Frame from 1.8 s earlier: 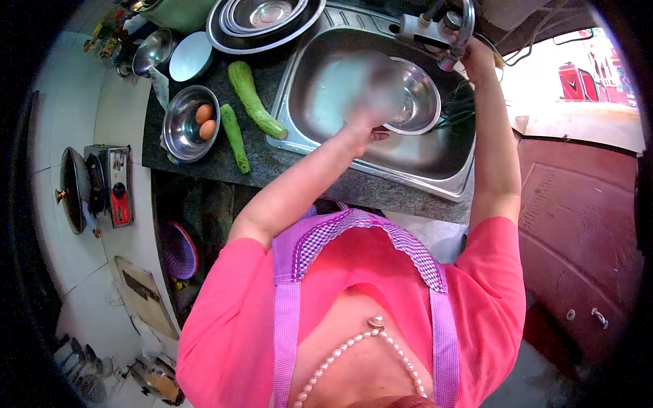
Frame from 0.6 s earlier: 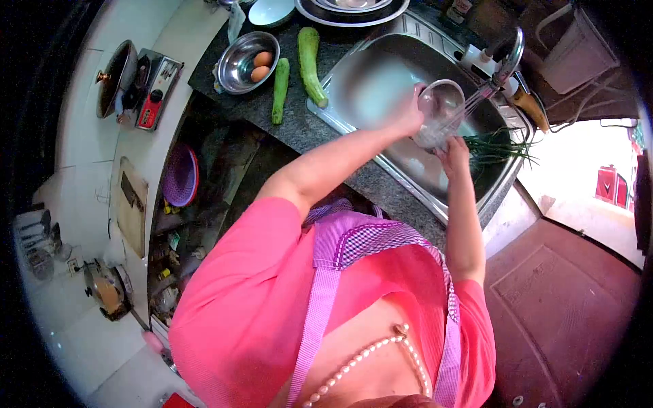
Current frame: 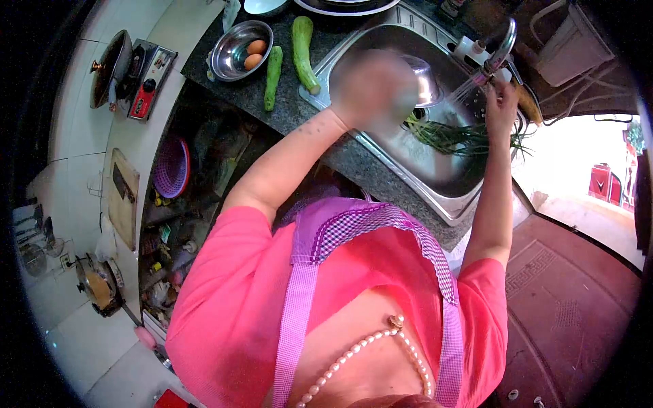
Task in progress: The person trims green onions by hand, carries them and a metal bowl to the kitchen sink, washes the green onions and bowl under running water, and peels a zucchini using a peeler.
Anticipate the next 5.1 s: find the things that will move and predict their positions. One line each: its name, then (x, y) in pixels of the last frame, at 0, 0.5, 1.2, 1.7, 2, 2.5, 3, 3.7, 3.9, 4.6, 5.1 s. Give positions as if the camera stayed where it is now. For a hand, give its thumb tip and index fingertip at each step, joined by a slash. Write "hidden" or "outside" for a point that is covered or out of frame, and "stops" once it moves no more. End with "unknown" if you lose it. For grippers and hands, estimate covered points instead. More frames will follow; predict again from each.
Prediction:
small steel bowl: (414, 84) (427, 151) (184, 121) (143, 150) (140, 144) stops
bunch of green onions: (454, 137) (454, 137) (454, 137) (454, 137) (454, 137) (460, 143) (459, 147) (407, 162) (397, 153) (389, 147) (391, 133)
left hand: (390, 87)/(412, 73) (427, 156)/(447, 150) (191, 139)/(187, 125) (146, 156)/(150, 152) (159, 144)/(164, 141) (284, 107)/(290, 103) (389, 128)/(392, 127) (401, 111)/(400, 118) (389, 105)/(389, 112) (388, 108)/(387, 112) (400, 115)/(402, 105)
right hand: (490, 88)/(496, 81) (500, 85)/(520, 76) (477, 93)/(491, 89) (443, 107)/(454, 102) (419, 116)/(426, 110) (417, 130)/(420, 120) (422, 129)/(427, 121) (439, 134)/(453, 122) (429, 133)/(431, 124) (399, 131)/(403, 129) (398, 102)/(398, 102)

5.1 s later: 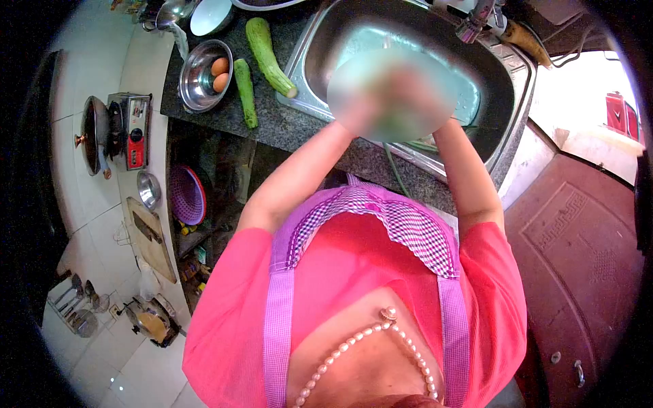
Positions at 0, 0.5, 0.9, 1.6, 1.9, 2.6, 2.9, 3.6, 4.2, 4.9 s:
bunch of green onions: (390, 110) hidden hidden (357, 92) (335, 79) (290, 59) (294, 63) (330, 60) (351, 83) (347, 82)
left hand: (391, 95)/(390, 82) (396, 98)/(399, 97) (382, 112)/(385, 103) (363, 68)/(366, 69) (323, 36)/(336, 43) (267, 20)/(274, 20) (261, 15)/(269, 20) (302, 30)/(311, 31) (321, 49)/(335, 51) (339, 49)/(348, 46)
right hand: (384, 82)/(384, 81) (384, 92)/(389, 82) (362, 98)/(364, 91) (350, 209)/(346, 204) (377, 156)/(380, 149) (336, 153)/(342, 138) (390, 155)/(389, 142) (425, 84)/(430, 79) (418, 113)/(422, 103) (457, 103)/(447, 92)

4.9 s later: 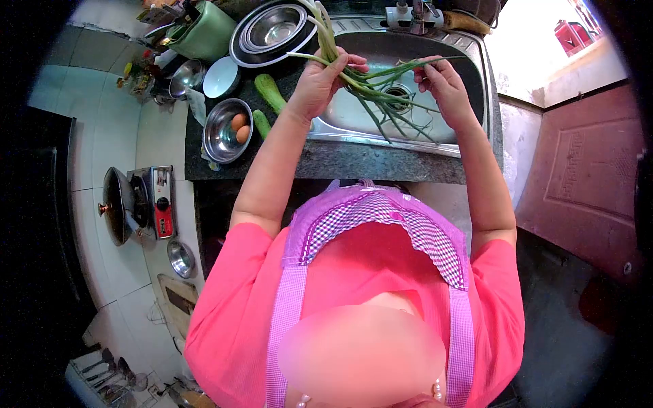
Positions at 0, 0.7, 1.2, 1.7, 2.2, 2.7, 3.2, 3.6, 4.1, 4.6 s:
bunch of green onions: (354, 80) (360, 92) (363, 94) (367, 103) (365, 106) (360, 103) (359, 97) (341, 99) (352, 89) (365, 85)
left hand: (343, 55)/(347, 55) (355, 82)/(354, 66) (348, 83)/(362, 58) (362, 96)/(373, 67) (374, 99)/(382, 81) (365, 77)/(373, 82) (346, 68)/(359, 72) (321, 63)/(331, 67) (353, 53)/(354, 55) (363, 56)/(360, 56)
right hand: (428, 67)/(420, 64) (399, 88)/(397, 79) (392, 68)/(392, 63) (396, 46)/(400, 44) (410, 68)/(397, 57) (374, 79)/(375, 73) (383, 72)/(381, 67) (393, 66)/(392, 59) (379, 78)/(383, 74) (384, 78)/(387, 74)

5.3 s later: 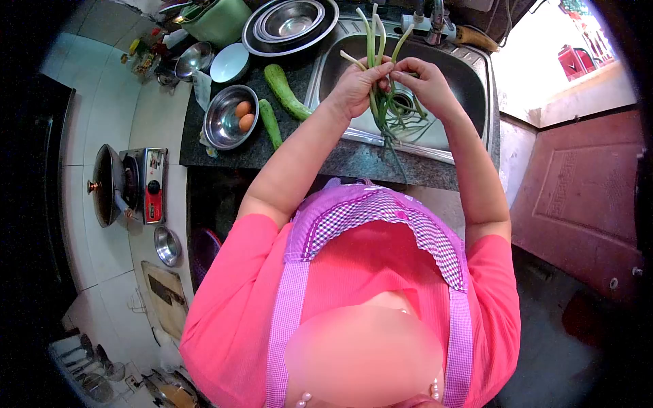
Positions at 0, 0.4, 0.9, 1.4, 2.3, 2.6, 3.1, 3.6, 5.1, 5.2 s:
bunch of green onions: (380, 92) (378, 93) (370, 92) (358, 74) (354, 72) (353, 66) (363, 62) (362, 60) (337, 68) (330, 68)
left hand: (388, 65)/(390, 61) (389, 71)/(389, 66) (372, 65)/(374, 61) (344, 42)/(348, 39) (318, 36)/(323, 26) (308, 32)/(320, 27) (313, 23)/(325, 23) (310, 11)/(320, 12) (290, 15)/(295, 16) (285, 16)/(289, 15)
right hand: (394, 74)/(394, 74) (410, 56)/(409, 58) (456, 44)/(455, 45) (430, 80)/(429, 76) (402, 114)/(409, 109) (410, 109)/(406, 102) (464, 78)/(462, 70) (473, 88)/(468, 83) (372, 177)/(378, 172) (375, 171)/(381, 166)

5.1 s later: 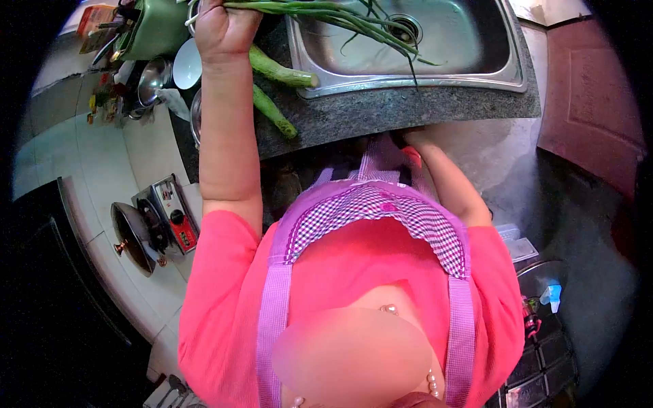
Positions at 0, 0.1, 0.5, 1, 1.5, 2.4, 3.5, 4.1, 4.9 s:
bunch of green onions: (311, 12) (302, 15) (270, 36) (273, 53) (272, 55) (259, 45) (201, 132) outside outside
left hand: outside outside (169, 5)/(171, 2) (154, 10)/outside (155, 12)/(164, 2) (153, 8)/outside (110, 89)/(118, 80) outside outside
right hand: (399, 121)/(403, 112) (400, 112)/(404, 104) (402, 105)/(407, 99) (400, 101)/(405, 98) (426, 138)/(426, 134) (462, 152)/(457, 141) (369, 106)/(350, 95) (437, 28)/(423, 19) outside

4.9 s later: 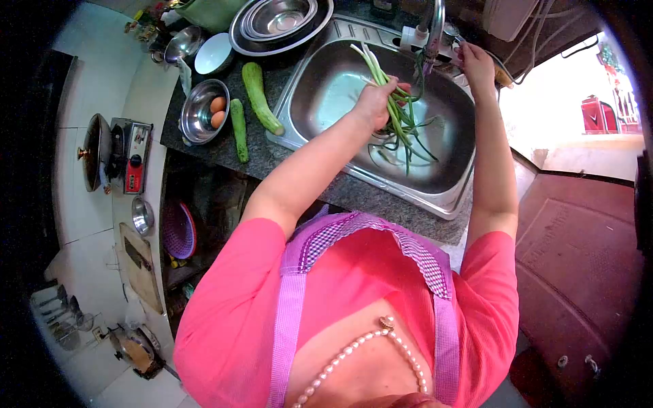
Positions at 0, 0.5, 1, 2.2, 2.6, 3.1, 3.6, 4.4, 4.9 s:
bunch of green onions: (394, 104) (392, 136) (398, 124) (428, 142) (418, 140) (417, 125) (419, 130) (401, 127) (416, 146)
left hand: (394, 80)/(395, 79) (400, 120)/(402, 120) (391, 89)/(403, 99) (375, 80)/(390, 81) (391, 89)/(402, 93) (384, 83)/(398, 95) (387, 111)/(376, 110) (415, 107)/(418, 110) (373, 58)/(384, 70)
right hand: (460, 45)/(457, 43) (409, 110)/(406, 102) (457, 102)/(456, 90) (420, 145)/(424, 145) (409, 135)/(411, 134) (407, 110)/(406, 112) (412, 116)/(412, 120) (395, 112)/(402, 108) (411, 138)/(413, 134)

